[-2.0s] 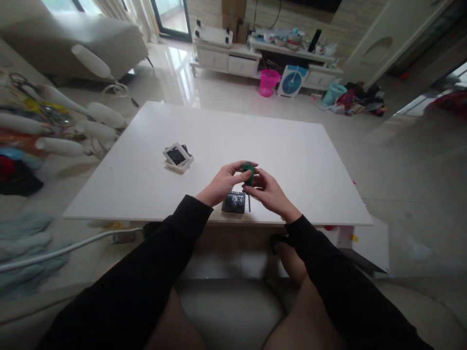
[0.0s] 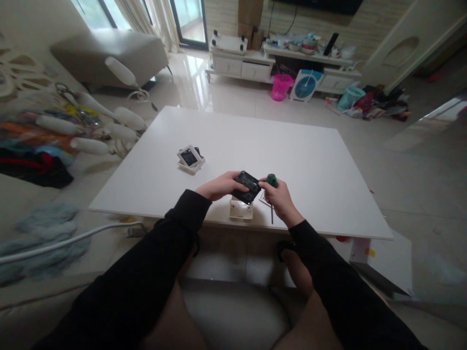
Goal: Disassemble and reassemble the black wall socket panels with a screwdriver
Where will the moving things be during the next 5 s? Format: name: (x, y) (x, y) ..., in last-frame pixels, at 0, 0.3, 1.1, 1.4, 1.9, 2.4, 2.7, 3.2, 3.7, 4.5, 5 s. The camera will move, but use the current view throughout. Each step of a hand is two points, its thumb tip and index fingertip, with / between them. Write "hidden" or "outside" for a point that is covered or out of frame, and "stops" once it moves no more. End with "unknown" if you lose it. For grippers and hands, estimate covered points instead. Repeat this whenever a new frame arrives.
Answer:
green-handled screwdriver: (272, 191) (267, 188) (255, 196) (260, 191) (280, 193) (272, 194) (275, 192) (270, 197) (268, 190) (261, 196) (273, 186)
black socket panel: (247, 188) (249, 193) (243, 201) (244, 202) (245, 202) (246, 197) (247, 198) (247, 198) (247, 198) (251, 196) (251, 196)
small white switch plate: (270, 197) (270, 197) (270, 197) (270, 197) (270, 197) (269, 197) (268, 196) (256, 191) (247, 194) (249, 203) hidden
left hand: (249, 192)/(252, 184) (245, 195)/(251, 181) (238, 194)/(241, 187) (229, 214)/(235, 193) (229, 221)/(232, 204) (244, 218)/(234, 203) (234, 216)/(231, 199) (252, 193)/(257, 188) (246, 194)/(244, 194) (243, 200)/(245, 202) (249, 202)/(252, 203)
right hand: (259, 183)/(259, 183) (255, 190)/(257, 192) (253, 200)/(252, 201) (256, 194)/(253, 188) (278, 198)/(277, 197) (268, 199)/(273, 194) (270, 198)/(275, 195) (257, 197)/(261, 198) (261, 196)/(264, 195) (259, 204)/(258, 204) (270, 192)/(267, 192)

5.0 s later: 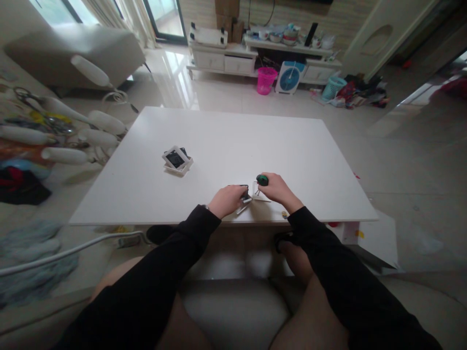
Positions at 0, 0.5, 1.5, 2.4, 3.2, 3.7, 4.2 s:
green-handled screwdriver: (263, 181) (263, 188) (261, 191) (261, 195) (255, 188) (268, 197) (288, 172)
white square socket frame: (260, 192) (260, 192) (260, 192) (260, 192) (261, 193) (261, 193) (264, 171)
left hand: (241, 199)/(244, 200) (244, 198)/(246, 196) (245, 209)/(245, 205) (236, 197)/(241, 192) (230, 191)/(232, 188) (225, 193)/(225, 192) (223, 183)/(222, 184)
right hand: (261, 187)/(258, 187) (261, 192)/(258, 191) (260, 197)/(261, 197) (260, 200)/(258, 200) (251, 192)/(250, 192) (263, 204)/(267, 203) (275, 173)/(276, 173)

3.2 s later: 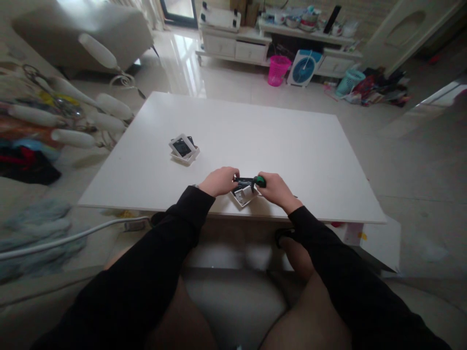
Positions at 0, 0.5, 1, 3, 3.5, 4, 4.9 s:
green-handled screwdriver: (261, 182) (274, 192) (298, 168) (267, 182) (273, 178) (284, 173) (278, 172)
black socket panel: (244, 182) (244, 185) (244, 186) (244, 186) (244, 186) (240, 187) (168, 177)
white socket back box: (243, 196) (243, 196) (243, 196) (243, 196) (247, 198) (243, 198) (174, 184)
white square socket frame: (268, 187) (268, 188) (275, 164) (246, 191) (247, 192) (243, 191) (173, 177)
left hand: (236, 184)/(238, 181) (231, 185)/(231, 184) (230, 175)/(229, 176) unknown
right hand: (258, 186)/(257, 186) (268, 199)/(272, 198) (284, 168)/(285, 168) (263, 190)/(262, 190) (266, 182)/(268, 179) (277, 174)/(278, 169) (272, 175)/(270, 166)

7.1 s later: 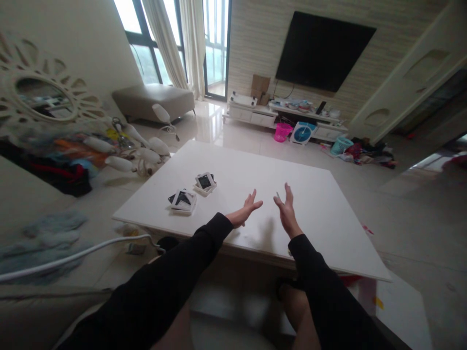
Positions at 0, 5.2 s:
black socket panel: (205, 181) (219, 191)
white socket back box: (205, 189) (219, 200)
white square socket frame: (205, 181) (220, 191)
left hand: (263, 201)/(255, 191) (244, 237)/(241, 234)
right hand: (273, 200)/(282, 187) (226, 203)/(228, 205)

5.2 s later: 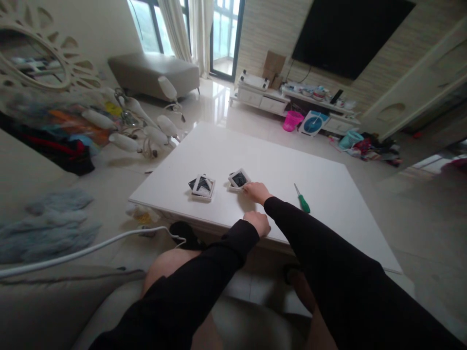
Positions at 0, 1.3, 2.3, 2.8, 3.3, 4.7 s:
black socket panel: (239, 179) (264, 202) (271, 190) (283, 191) (266, 188) (266, 188)
white socket back box: (238, 188) (262, 210) (264, 209) (263, 208) (268, 211) (270, 213)
white square socket frame: (239, 179) (263, 202) (272, 189) (283, 191) (267, 189) (244, 197)
right hand: (245, 191)/(246, 193) (270, 205)/(262, 193) (277, 187)/(274, 186) (284, 191)/(287, 188) (269, 189)/(270, 188) (296, 198)/(304, 195)

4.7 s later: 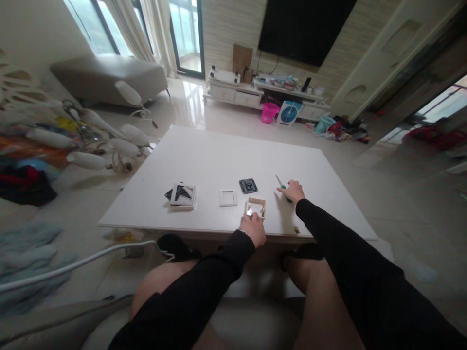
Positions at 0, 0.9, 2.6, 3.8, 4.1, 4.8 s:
green-handled screwdriver: (284, 189) (308, 194) (300, 190) (287, 204) stops
white socket back box: (255, 209) (255, 209) (262, 187) (265, 208) stops
left hand: (265, 235)/(264, 221) (254, 212)/(248, 202) unknown
right hand: (279, 189)/(286, 184) (289, 188)/(290, 194) (271, 194)/(271, 186) (271, 203)/(275, 209) stops

